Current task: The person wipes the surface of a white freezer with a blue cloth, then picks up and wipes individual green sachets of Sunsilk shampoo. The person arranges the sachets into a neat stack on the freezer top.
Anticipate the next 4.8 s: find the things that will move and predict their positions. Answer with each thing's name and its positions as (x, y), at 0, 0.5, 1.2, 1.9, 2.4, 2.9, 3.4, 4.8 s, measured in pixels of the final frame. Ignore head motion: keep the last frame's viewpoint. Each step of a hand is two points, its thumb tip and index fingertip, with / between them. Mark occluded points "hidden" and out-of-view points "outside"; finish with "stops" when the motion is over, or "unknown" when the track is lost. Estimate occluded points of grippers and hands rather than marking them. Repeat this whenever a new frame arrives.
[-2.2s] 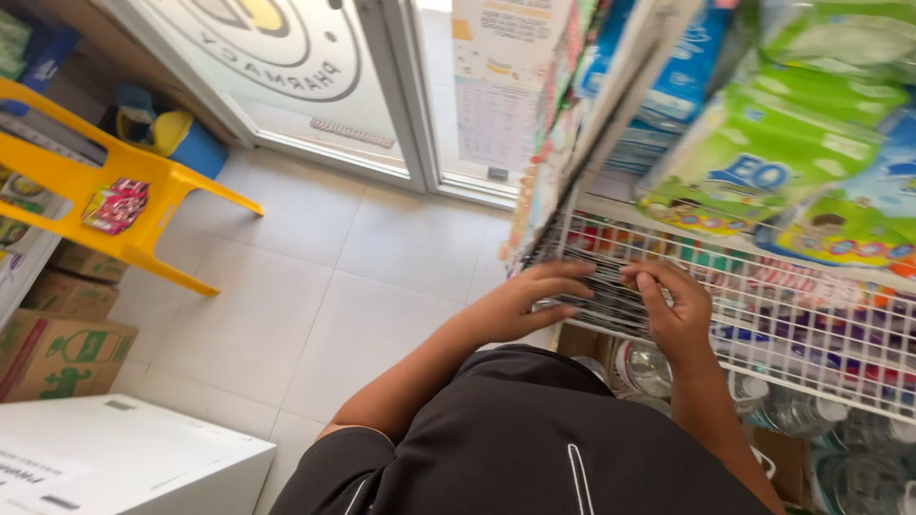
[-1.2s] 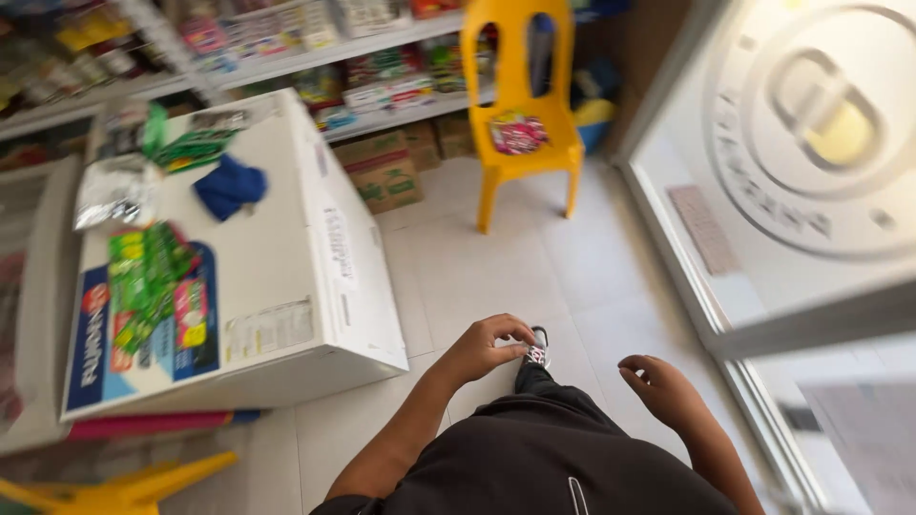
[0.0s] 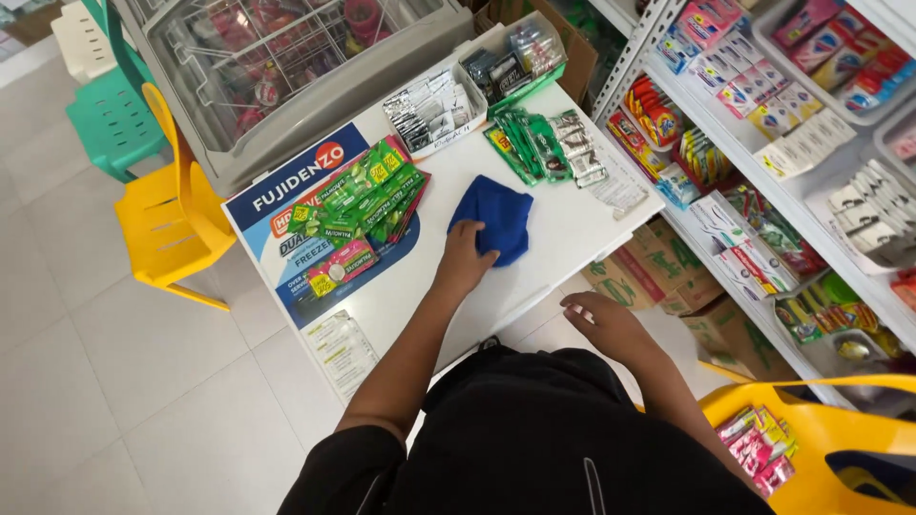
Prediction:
blue cloth: (492, 219) (500, 215) (488, 209) (446, 239) (449, 259) (448, 270) (451, 275) (519, 195)
green and silver Sunsilk sachet strip: (578, 147) (578, 147) (578, 147) (578, 147) (561, 136) (544, 151) (526, 218) hidden
left hand: (494, 250)/(482, 225) (493, 222)/(483, 211) (536, 206)/(504, 185) (484, 244)/(457, 223) (487, 265)/(462, 242) (485, 278)/(463, 254) (485, 285)/(467, 258) (581, 244)/(530, 182)
right hand: (567, 313)/(564, 301) (590, 228)/(582, 225) (559, 223)/(560, 221) (562, 149)/(588, 114) (557, 159)/(573, 137) (544, 188)/(551, 162) (530, 200)/(502, 220) (511, 189)/(480, 199)

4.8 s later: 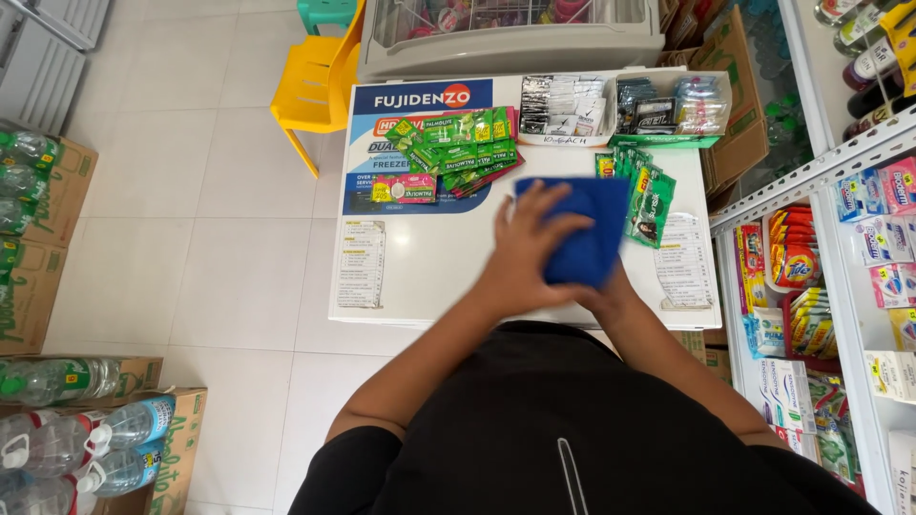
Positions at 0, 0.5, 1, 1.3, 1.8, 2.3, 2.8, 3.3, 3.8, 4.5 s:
blue cloth: (575, 229) (544, 177) (611, 268) (580, 219) (527, 207) (599, 270) (604, 270) (565, 258) (458, 230) (354, 215)
green and silver Sunsilk sachet strip: hidden (561, 258) (578, 269) (589, 277) (596, 258) (554, 223) (543, 222) (520, 246) (494, 272) (481, 243)
left hand: (597, 304)/(590, 223) (564, 204)/(550, 153) (610, 336)/(647, 291) (587, 269)/(574, 197) (521, 215)/(517, 208) (561, 299)/(597, 272) (633, 345)/(654, 273) (576, 305)/(586, 247) (472, 245)/(458, 205) (335, 199)/(332, 195)
right hand: (578, 223)/(548, 215) (580, 231)/(535, 238) (584, 236)/(557, 221) (586, 247)/(570, 224) (601, 226)/(578, 236) (583, 231)/(548, 237) (614, 257)/(589, 245) (553, 287)/(536, 255) (507, 303)/(495, 259) (513, 271)/(503, 244)

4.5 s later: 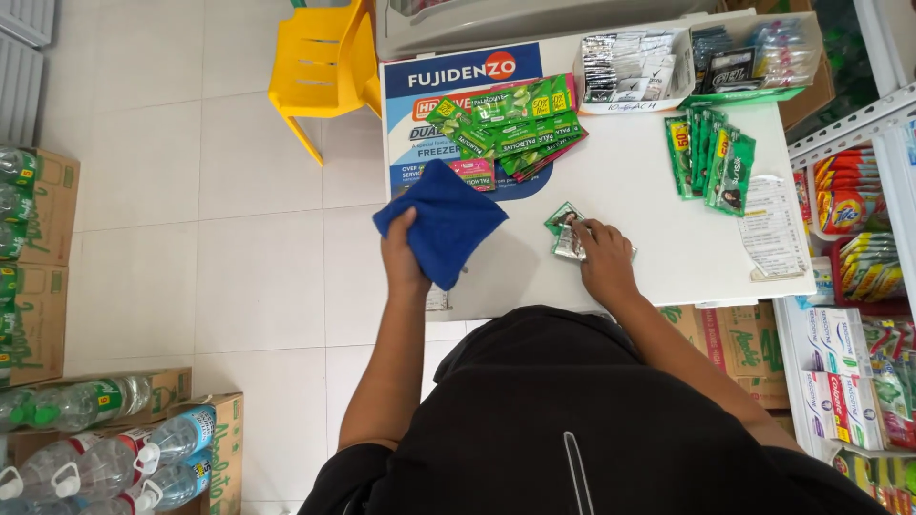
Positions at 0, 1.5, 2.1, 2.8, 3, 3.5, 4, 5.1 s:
blue cloth: (441, 220) (675, 261) (690, 254) (677, 265) (668, 264) (672, 264) (665, 260) (729, 238)
green and silver Sunsilk sachet strip: (570, 233) hidden (613, 222) stops
left hand: (421, 205)/(413, 200) (668, 293)/(697, 234) (674, 304)/(706, 302) (681, 244)/(705, 218) (704, 280)/(726, 230) (692, 204)/(692, 190) (670, 337)/(686, 295) (732, 320)/(763, 206)
right hand: (589, 255)/(575, 227) (702, 248)/(678, 222) (701, 241)/(692, 221) (695, 262)/(681, 222) (687, 262)/(672, 223) (688, 259)/(664, 215) (673, 238)/(650, 225) (703, 229)/(660, 226)

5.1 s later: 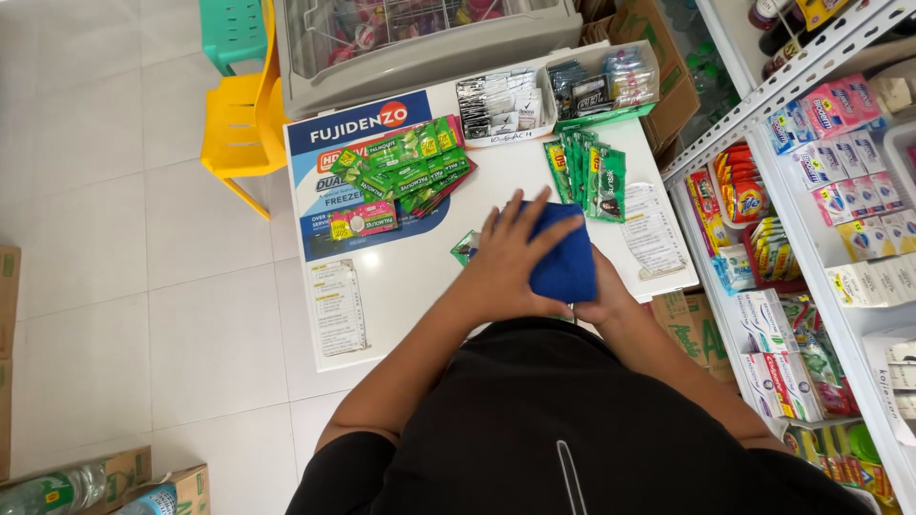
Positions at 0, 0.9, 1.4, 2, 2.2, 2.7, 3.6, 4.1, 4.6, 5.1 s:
blue cloth: (558, 252) (558, 194) (476, 195) (545, 226) (505, 226) (419, 288) (417, 302) (423, 298) (439, 276) (561, 228)
green Sunsilk sachet strip: hidden (562, 273) (551, 246) (543, 314) (536, 301) (516, 260) (478, 274) (469, 281) (460, 279) (460, 279)
left hand: (574, 325)/(579, 220) (591, 233)/(573, 163) (500, 196)/(470, 146) (579, 276)/(569, 201) (521, 221)/(513, 185) (412, 262)/(442, 228) (417, 272)/(430, 269) (428, 276)/(430, 269) (447, 251)/(437, 235) (580, 207)/(573, 204)
right hand: (567, 243)/(534, 245) (601, 202)/(548, 201) (572, 228)/(560, 212) (526, 241)/(514, 234) (515, 248)/(510, 236) (539, 242)/(537, 238) (501, 293)/(493, 267) (495, 285)/(495, 257) (531, 277)/(527, 261) (629, 244)/(625, 239)

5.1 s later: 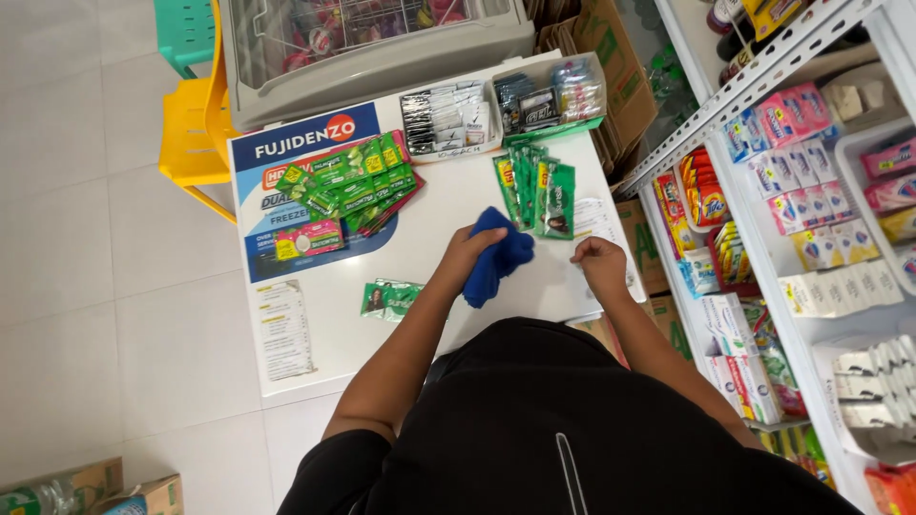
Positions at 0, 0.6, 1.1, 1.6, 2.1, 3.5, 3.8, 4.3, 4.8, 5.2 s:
blue cloth: (495, 255) (546, 219) (545, 240) (499, 260) (444, 291) (397, 219) (481, 288) (426, 274) (421, 259) (446, 266)
green Sunsilk sachets with yellow label: (554, 199) (561, 185) (549, 196) (511, 219) (457, 246) (468, 280) (464, 234) (498, 280) (503, 275) (515, 269)
green Sunsilk sachet with silver back: hidden hidden hidden hidden hidden (434, 305) (439, 313) (447, 328) (435, 303) (471, 302)
left hand: (510, 236)/(509, 229) (570, 180)/(539, 180) (584, 208)/(558, 220) (520, 225)/(504, 234) (457, 268)/(454, 268) (437, 268)/(384, 203) (493, 356)/(498, 295) (457, 308)/(421, 222) (439, 281)/(402, 239) (452, 277)/(430, 236)
right hand: (579, 259)/(574, 256) (576, 210)/(575, 187) (571, 235)/(559, 208) (552, 268)/(537, 232) (481, 234)/(475, 245) (466, 260)/(443, 257) (468, 280)/(453, 273) (467, 284)/(469, 266) (473, 277)/(475, 254) (502, 265)/(484, 257)

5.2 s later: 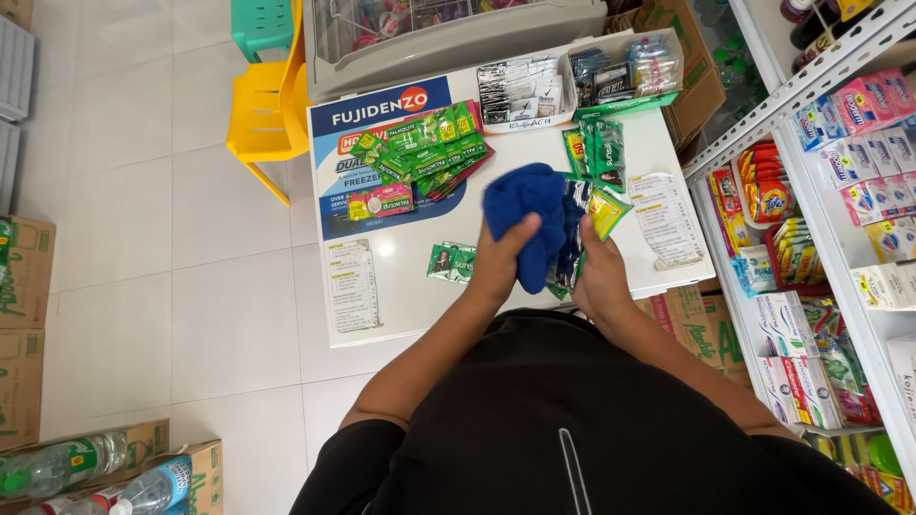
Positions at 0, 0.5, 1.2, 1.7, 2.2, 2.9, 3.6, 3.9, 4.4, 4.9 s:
blue cloth: (527, 219) (574, 222) (410, 221) (375, 279) (370, 283) (370, 283) (380, 282) (389, 269) (523, 206) (575, 206)
green Sunsilk sachets with yellow label: (601, 219) (578, 220) (538, 223) (467, 242) (501, 262) (556, 283) (493, 264) (484, 249) (537, 214) (610, 165)
green Sunsilk sachet with silver back: (570, 236) (545, 237) (503, 239) (442, 258) (429, 238) (485, 241) (461, 233) stops
left hand: (543, 219)/(517, 184) (613, 282)/(604, 200) (434, 222)/(400, 195) (409, 272)/(384, 253) (435, 254)/(431, 231) (491, 259)/(496, 227) (416, 312)/(386, 263) (399, 271)/(379, 260) (559, 258)/(547, 186) (577, 276)/(599, 196)
right hand: (591, 211)/(569, 208) (588, 206)/(563, 216) (507, 213)/(506, 226) (438, 235)/(442, 241) (498, 240)/(485, 241) (574, 263)/(546, 263) (503, 244)/(477, 250) (493, 227)/(468, 238) (532, 192)/(500, 202) (609, 169)/(566, 169)

